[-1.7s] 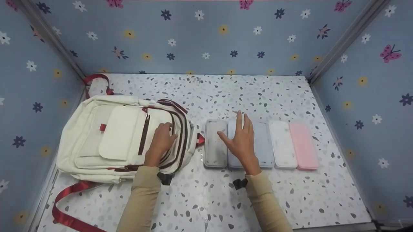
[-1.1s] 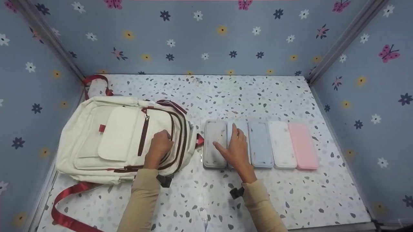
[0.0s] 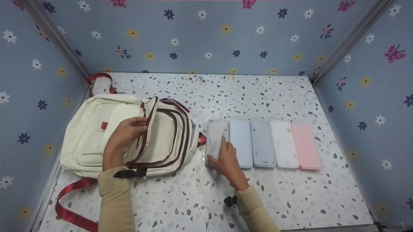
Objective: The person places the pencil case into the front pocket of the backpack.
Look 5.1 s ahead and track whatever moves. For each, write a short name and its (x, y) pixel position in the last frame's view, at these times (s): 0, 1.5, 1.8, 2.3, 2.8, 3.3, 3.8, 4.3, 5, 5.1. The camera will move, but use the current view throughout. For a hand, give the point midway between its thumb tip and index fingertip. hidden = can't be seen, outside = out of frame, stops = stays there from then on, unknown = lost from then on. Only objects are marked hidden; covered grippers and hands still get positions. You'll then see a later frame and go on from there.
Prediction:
translucent grey pencil case: (217, 142) (215, 141) (215, 138) (219, 132) (212, 124) (186, 131) (169, 139) (169, 133) (156, 127) (154, 127)
left hand: (144, 121) (114, 119) (114, 119) (115, 119) (117, 119) (119, 120) stops
right hand: (211, 143) (205, 149) (208, 145) (217, 138) (214, 132) (191, 139) (175, 144) (179, 134) (167, 127) (166, 126)

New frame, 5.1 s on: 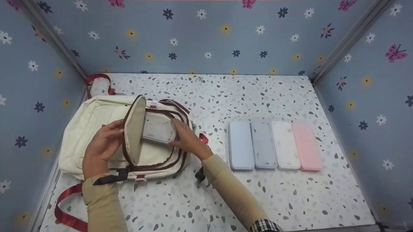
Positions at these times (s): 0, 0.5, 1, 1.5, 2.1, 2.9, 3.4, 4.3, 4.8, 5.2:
right hand: (166, 128) (160, 127) (160, 128) (158, 129) (151, 130) (151, 130) (155, 129) (174, 138) (207, 144) (227, 148)

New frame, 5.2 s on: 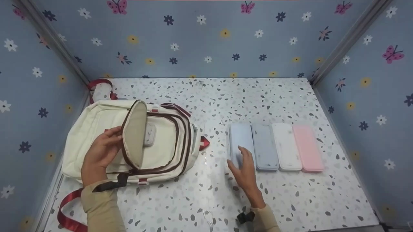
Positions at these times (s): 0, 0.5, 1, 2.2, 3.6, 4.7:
light blue pencil case: (242, 146) (242, 147) (241, 146) (241, 142) (240, 131) (227, 130)
right hand: (228, 150) (238, 153) (236, 157) (233, 151) (236, 143) (226, 142)

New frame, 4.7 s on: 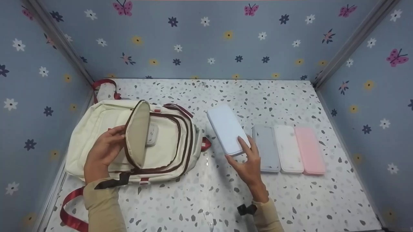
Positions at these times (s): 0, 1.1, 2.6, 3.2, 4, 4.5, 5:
light blue pencil case: (228, 131) (208, 136) (169, 163) (164, 157) (158, 154) (155, 152) (153, 152)
right hand: (227, 143) (211, 149) (178, 168) (172, 160) (171, 151) (166, 149) (161, 148)

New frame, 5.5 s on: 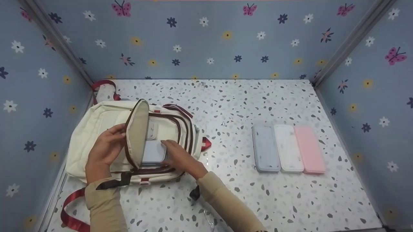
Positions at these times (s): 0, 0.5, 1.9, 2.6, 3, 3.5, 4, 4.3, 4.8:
right hand: (157, 149) (155, 149) (152, 147) (152, 147) (154, 146) (166, 143) (183, 142) (192, 142) (209, 140)

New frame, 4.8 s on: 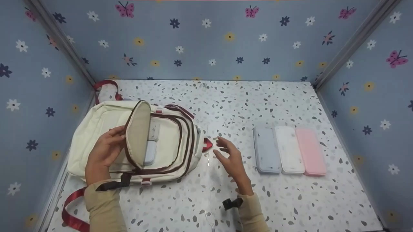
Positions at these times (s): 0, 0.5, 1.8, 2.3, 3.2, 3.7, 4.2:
translucent blue-grey pencil case: (267, 150) (267, 150) (267, 149) (262, 146) (263, 144) (264, 142) (262, 138)
right hand: (211, 141) (229, 141) (265, 150) (260, 151) (256, 152) (259, 150) (258, 146)

